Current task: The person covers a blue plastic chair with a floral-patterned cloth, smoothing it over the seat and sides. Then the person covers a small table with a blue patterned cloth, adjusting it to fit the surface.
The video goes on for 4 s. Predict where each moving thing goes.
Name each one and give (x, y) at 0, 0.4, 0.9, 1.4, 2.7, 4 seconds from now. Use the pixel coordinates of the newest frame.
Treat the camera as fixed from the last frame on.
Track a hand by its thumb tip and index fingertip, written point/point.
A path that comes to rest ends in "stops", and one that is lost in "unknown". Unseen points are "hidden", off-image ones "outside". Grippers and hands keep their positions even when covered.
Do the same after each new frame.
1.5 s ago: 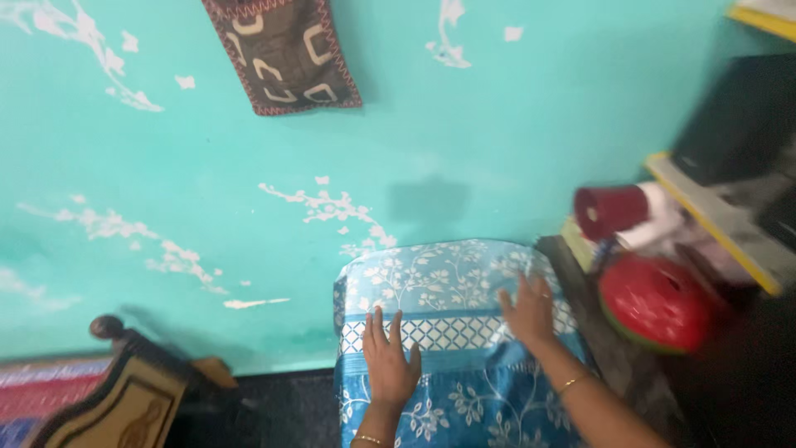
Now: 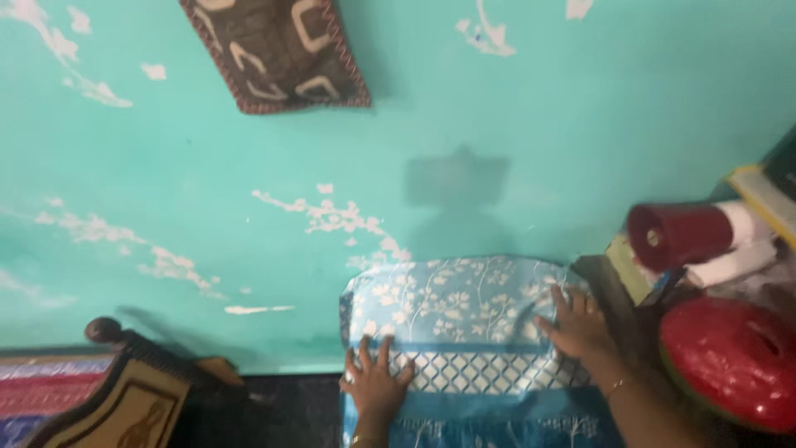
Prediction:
small table covered with blue patterned cloth: (479, 370) (460, 370) (433, 382) (352, 400) outside outside
left hand: (412, 367)/(389, 340) (380, 369)/(350, 341) (335, 375)/(302, 346) (283, 372)/(245, 365) outside outside
right hand: (537, 320)/(557, 286) (521, 322)/(557, 276) (509, 327)/(526, 292) (444, 343)/(443, 308) (323, 385)/(292, 356) outside/(201, 411)

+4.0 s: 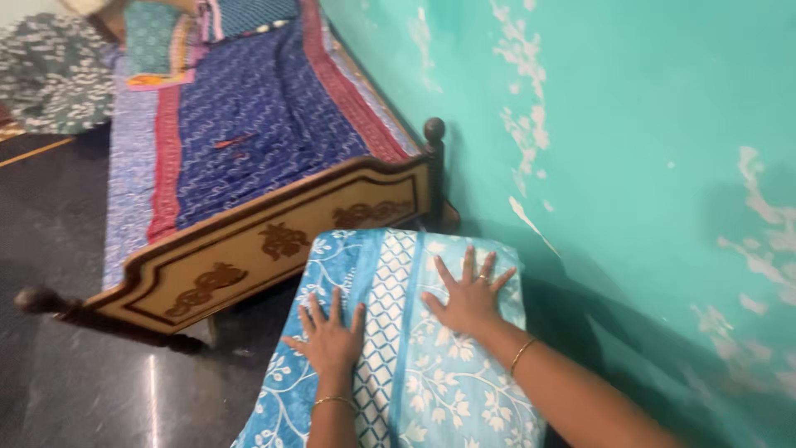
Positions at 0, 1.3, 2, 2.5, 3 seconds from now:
small table covered with blue patterned cloth: (391, 348) (381, 324) (329, 337) (326, 351) (335, 351)
left hand: (361, 307)/(334, 288) (330, 335)/(289, 343) (256, 391)/(207, 422) (281, 447)/outside (283, 435)/outside
right hand: (424, 297)/(438, 258) (406, 280)/(383, 246) (346, 277)/(338, 226) (339, 291)/(334, 238) (353, 287)/(350, 236)

